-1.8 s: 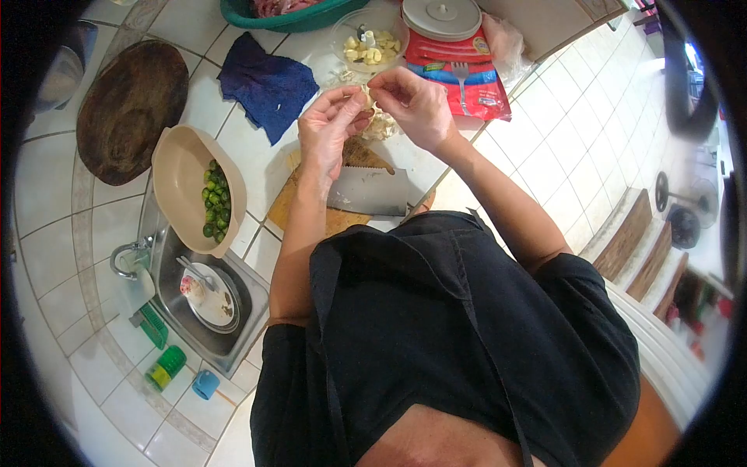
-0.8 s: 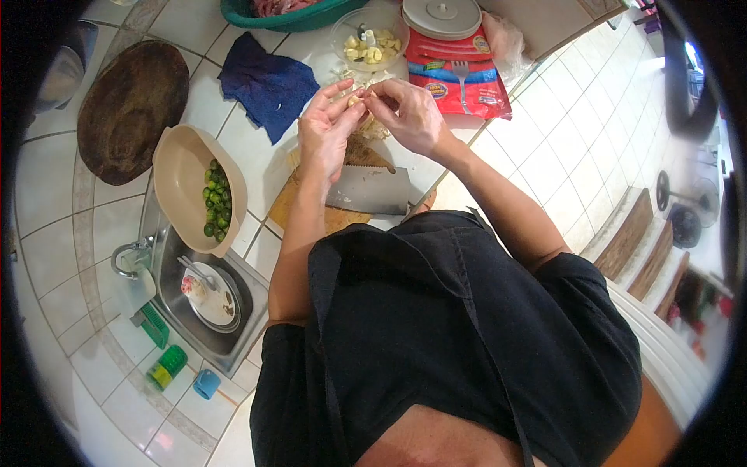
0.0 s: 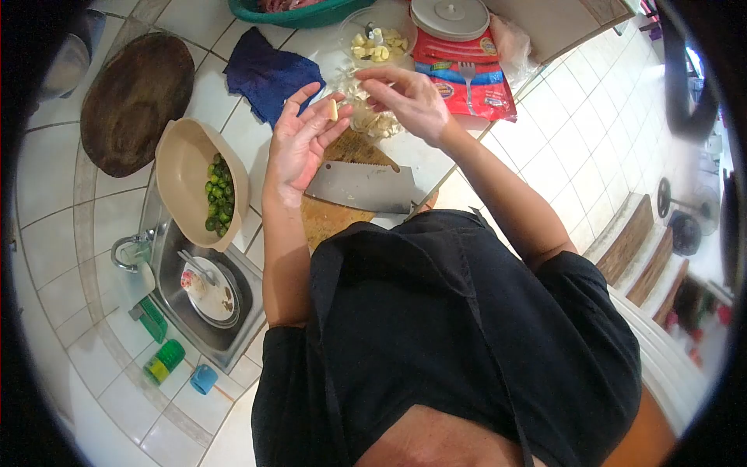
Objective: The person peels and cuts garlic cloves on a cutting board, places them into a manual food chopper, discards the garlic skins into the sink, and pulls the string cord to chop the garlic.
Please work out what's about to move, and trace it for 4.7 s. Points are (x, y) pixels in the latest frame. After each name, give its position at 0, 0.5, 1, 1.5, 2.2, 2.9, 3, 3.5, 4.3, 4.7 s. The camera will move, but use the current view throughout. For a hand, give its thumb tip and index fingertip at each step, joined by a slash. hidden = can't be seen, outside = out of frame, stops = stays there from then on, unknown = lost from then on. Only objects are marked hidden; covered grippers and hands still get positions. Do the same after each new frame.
steel cleaver: (365, 187) (365, 187) (365, 187) (365, 187) (359, 183) (342, 208) (336, 211) (336, 218) (365, 199) (391, 64)
pale garlic clove: (333, 110) (307, 149) (303, 181) (313, 230) (331, 221) (328, 213) (328, 211) (328, 204) (329, 197) (357, 48)
left hand: (323, 107)/(319, 89) (301, 149)/(294, 114) (290, 180)/(296, 130) (308, 230)/(295, 214) (328, 222)/(315, 216) (329, 215)/(322, 212) (330, 213)/(322, 211) (329, 212)/(317, 212) (335, 206)/(316, 195) (335, 83)/(321, 59)
right hand: (366, 89)/(365, 73) (356, 90)/(355, 77) (328, 149)/(312, 132) (361, 86)/(341, 80) (384, 197)/(391, 165) (382, 223)/(348, 198) (382, 226)/(340, 208) (384, 235)/(336, 214) (380, 204)/(370, 173) (414, 75)/(401, 34)

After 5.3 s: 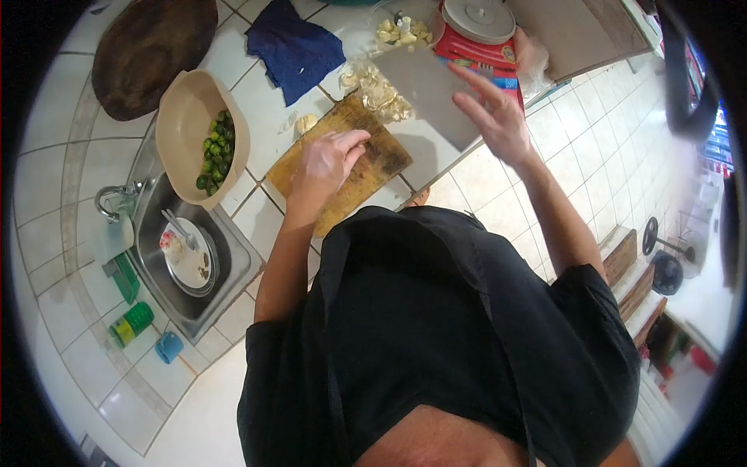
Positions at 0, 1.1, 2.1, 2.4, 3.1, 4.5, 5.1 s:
steel cleaver: (430, 93) (372, 164) stops
garlic piece with papery skin: (306, 124) (306, 121) (321, 108) (325, 112) (330, 107) (342, 101) (348, 105)
left hand: (364, 150)/(364, 133) (307, 131)/(297, 121) (321, 120)/(311, 97) (324, 123)/(316, 100) (330, 118)/(318, 93) (333, 112)/(326, 95) (334, 111)/(328, 98)
right hand: (455, 99)/(454, 70) (326, 123)/(325, 105) (335, 115)/(334, 101) (340, 118)/(340, 108) (351, 99)/(351, 90) (351, 102)/(357, 82) (351, 109)/(362, 80)

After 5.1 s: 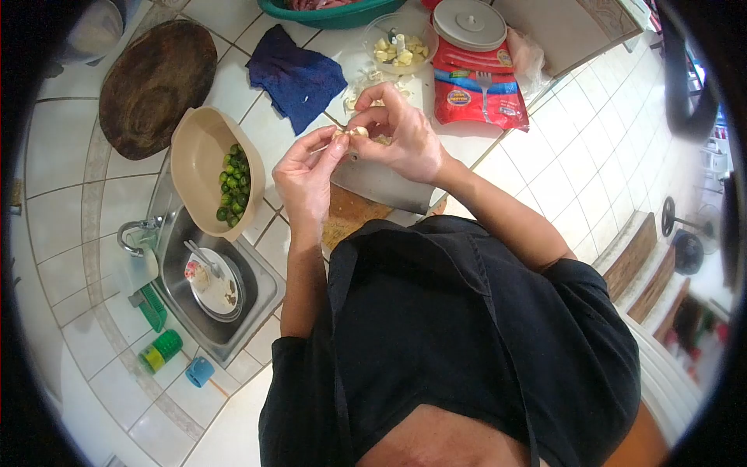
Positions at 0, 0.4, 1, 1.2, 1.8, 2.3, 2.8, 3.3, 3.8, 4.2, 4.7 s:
garlic piece with papery skin: (354, 133) (344, 136) (348, 140) (347, 143) (351, 143) (348, 140) (343, 142) (320, 127) (347, 103) (359, 107) (359, 109)
peeled garlic clove: hidden hidden (354, 156) (367, 166) (402, 194) stops
left hand: (341, 141)/(334, 128) (341, 144)/(325, 122) (342, 157)/(337, 147) (348, 165)/(339, 154) (345, 148)/(340, 133) (342, 147)/(337, 131) (328, 143)/(330, 128) (314, 132)/(312, 121) (346, 113)/(338, 97) (357, 121)/(349, 105) (352, 118)/(348, 103)
right hand: (357, 138)/(364, 108) (365, 126)/(354, 117) (358, 132)/(355, 120) (359, 133)/(355, 122) (362, 146)/(358, 131) (364, 144)/(364, 141) (360, 141)/(352, 147) (365, 133)/(359, 128) (376, 97)/(371, 91) (370, 116)/(372, 113) (375, 108)/(370, 103)

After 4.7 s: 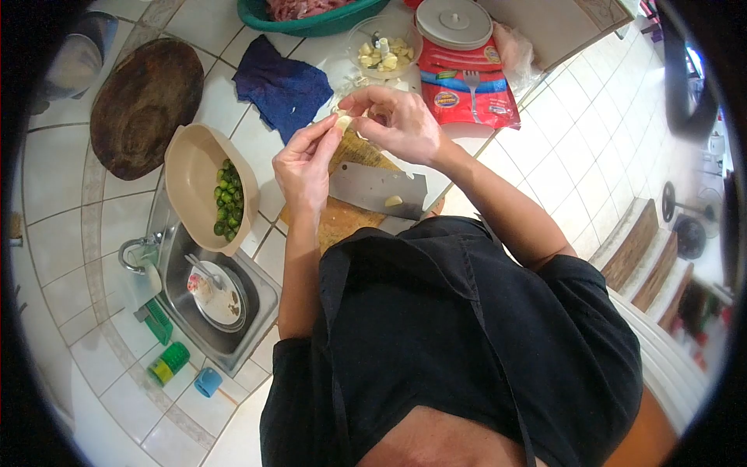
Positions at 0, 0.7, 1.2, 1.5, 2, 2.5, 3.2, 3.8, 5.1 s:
garlic piece with papery skin: (343, 121) (339, 124) (344, 126) (347, 127) (360, 124) (357, 123) (360, 132) (356, 123) (355, 131)
left hand: (337, 130)/(332, 116) (336, 132)/(332, 116) (339, 133)/(334, 119) (345, 137)/(338, 127) (356, 130)/(351, 120) (355, 127)/(348, 119) (356, 135)/(355, 125) (356, 127)/(350, 115) (348, 132)/(348, 120)
right hand: (358, 119)/(353, 114) (351, 127)/(349, 116) (355, 122)/(350, 113) (368, 122)/(357, 117) (379, 126)/(375, 117) (370, 121)/(367, 115) (375, 130)/(372, 124) (369, 127)/(367, 125) (369, 119)/(369, 121)

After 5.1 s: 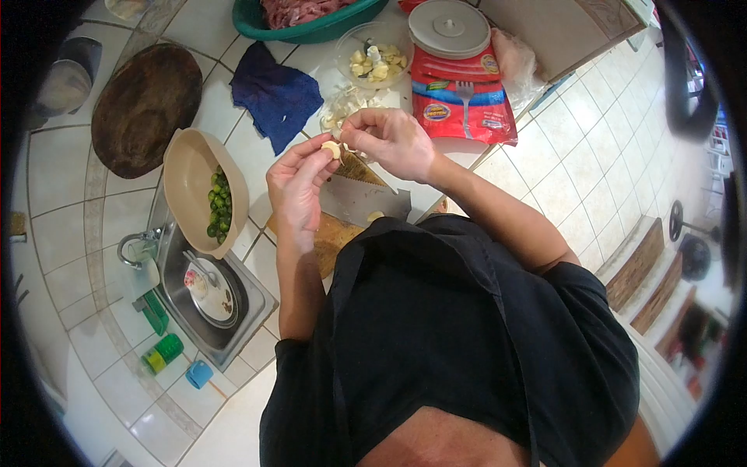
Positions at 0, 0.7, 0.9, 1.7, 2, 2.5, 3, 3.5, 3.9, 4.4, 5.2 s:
garlic piece with papery skin: (331, 148) (335, 144) (335, 143) (335, 140) (332, 139) (334, 143) (320, 142) (317, 142) (319, 141) (319, 138) (330, 143)
left hand: (324, 149)/(325, 136) (335, 154)/(313, 124) (335, 152)/(313, 122) (332, 151)/(314, 119) (330, 149)/(315, 119) (331, 149)/(315, 122) (309, 147)/(310, 132) (312, 147)/(312, 128) (315, 145)/(315, 123) (322, 141)/(318, 126) (330, 147)/(324, 134)
right hand: (344, 137)/(348, 136) (345, 148)/(343, 134) (344, 147)/(342, 138) (344, 143)/(345, 131) (341, 145)/(342, 131) (343, 136)/(345, 136) (346, 135)/(343, 137) (353, 119)/(351, 124) (356, 113)/(351, 108) (335, 143)/(332, 132) (336, 142)/(335, 134)

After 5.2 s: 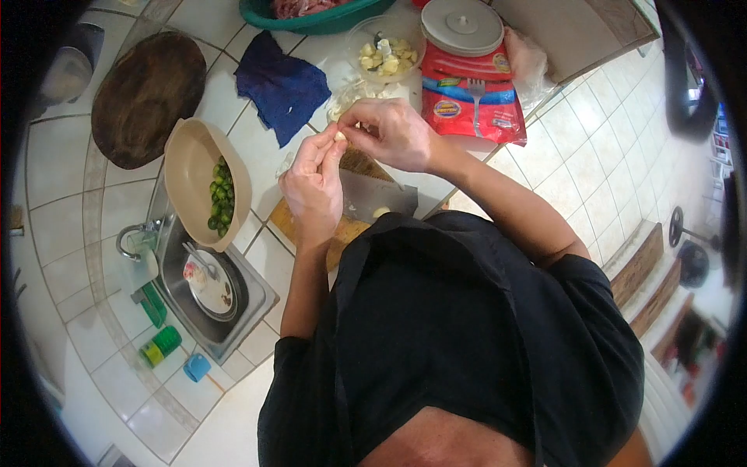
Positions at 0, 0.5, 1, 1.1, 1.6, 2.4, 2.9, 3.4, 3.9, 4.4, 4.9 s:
garlic piece with papery skin: (340, 137) (341, 138) (342, 142) (342, 141) (340, 137) (312, 196) hidden hidden hidden hidden hidden
left hand: (340, 141)/(333, 127) (338, 145)/(333, 129) (339, 149)/(336, 134) (341, 147)/(337, 132) (338, 146)/(334, 128) (313, 203)/(309, 183) (339, 176)/(318, 153) (350, 124)/(324, 98) (352, 126)/(310, 99) (345, 132)/(341, 116) (342, 130)/(339, 118)
right hand: (346, 136)/(344, 127) (349, 141)/(347, 132) (352, 140)/(351, 135) (351, 142)/(350, 135) (349, 138)/(347, 128) (377, 104)/(371, 96) (364, 124)/(350, 109) (360, 122)/(357, 114) (358, 119)/(362, 115) (361, 115)/(359, 108) (357, 117)/(360, 96)

